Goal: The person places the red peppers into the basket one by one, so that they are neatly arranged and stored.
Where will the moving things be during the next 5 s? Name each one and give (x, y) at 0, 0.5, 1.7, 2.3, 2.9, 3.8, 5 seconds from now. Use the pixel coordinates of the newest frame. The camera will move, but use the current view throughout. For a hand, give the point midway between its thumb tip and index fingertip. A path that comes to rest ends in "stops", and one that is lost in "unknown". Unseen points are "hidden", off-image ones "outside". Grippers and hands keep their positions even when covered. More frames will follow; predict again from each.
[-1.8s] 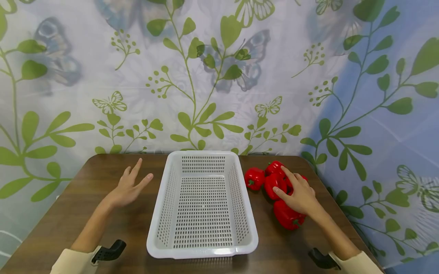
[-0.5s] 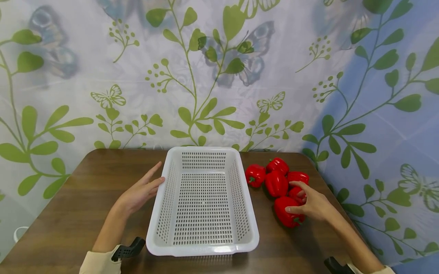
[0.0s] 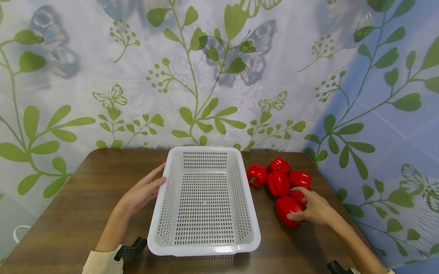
red bell pepper: (289, 212) (290, 210) (286, 197) (277, 182) (258, 164) (233, 155) (199, 161)
right hand: (294, 205) (294, 210) (290, 194) (281, 178) (266, 161) (239, 150) (200, 155)

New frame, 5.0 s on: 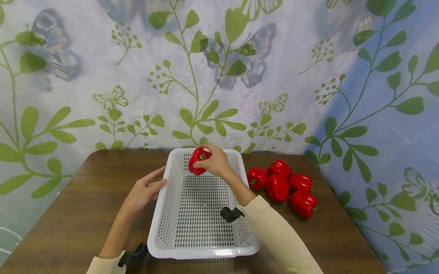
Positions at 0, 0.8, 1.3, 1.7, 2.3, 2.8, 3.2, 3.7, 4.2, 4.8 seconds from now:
red bell pepper: (199, 161) (192, 166) (192, 170) (192, 172) (192, 168) (191, 169) stops
right hand: (199, 156) (193, 161) (192, 166) (191, 169) (191, 166) (191, 167) (191, 167) (191, 161) (197, 154) (221, 154)

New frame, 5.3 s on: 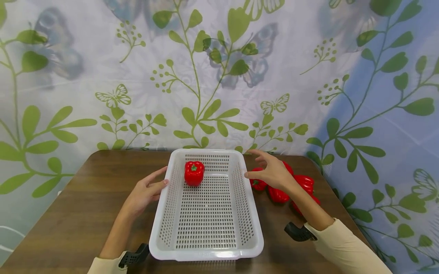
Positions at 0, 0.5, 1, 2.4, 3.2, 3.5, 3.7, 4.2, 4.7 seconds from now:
red bell pepper: (304, 205) (304, 205) (304, 205) (304, 205) (304, 204) (303, 202) (302, 198) (300, 187) (293, 180)
right hand: (251, 163) (275, 173) (297, 184) (312, 202) (311, 203) (311, 201) (310, 195) (306, 185) (299, 176)

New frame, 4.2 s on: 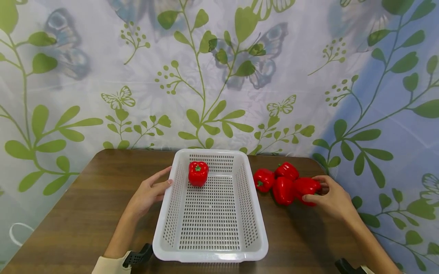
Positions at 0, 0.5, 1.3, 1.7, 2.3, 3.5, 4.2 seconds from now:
red bell pepper: (306, 190) (299, 182) (287, 173) (284, 169) (269, 161) (238, 157) (229, 166)
right hand: (312, 188) (305, 178) (291, 168) (288, 163) (271, 156) (239, 154) (229, 163)

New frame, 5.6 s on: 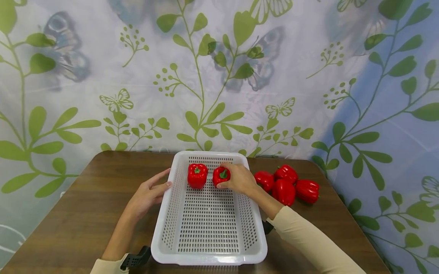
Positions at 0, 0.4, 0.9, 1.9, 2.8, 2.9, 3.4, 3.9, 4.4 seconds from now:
right hand: (222, 176) (222, 177) (221, 177) (221, 175) (240, 164) (244, 164) (266, 166) (290, 167) (308, 176)

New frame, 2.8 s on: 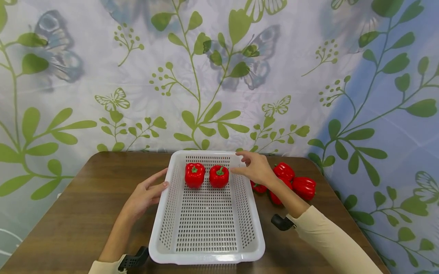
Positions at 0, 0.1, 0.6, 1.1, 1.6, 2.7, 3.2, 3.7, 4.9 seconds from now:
red bell pepper: (304, 188) (304, 188) (304, 188) (304, 188) (304, 188) (304, 188) (304, 187) (305, 188) (301, 172)
right hand: (237, 162) (241, 161) (262, 164) (286, 165) (304, 173) (312, 186) (313, 187) (315, 188) (306, 167)

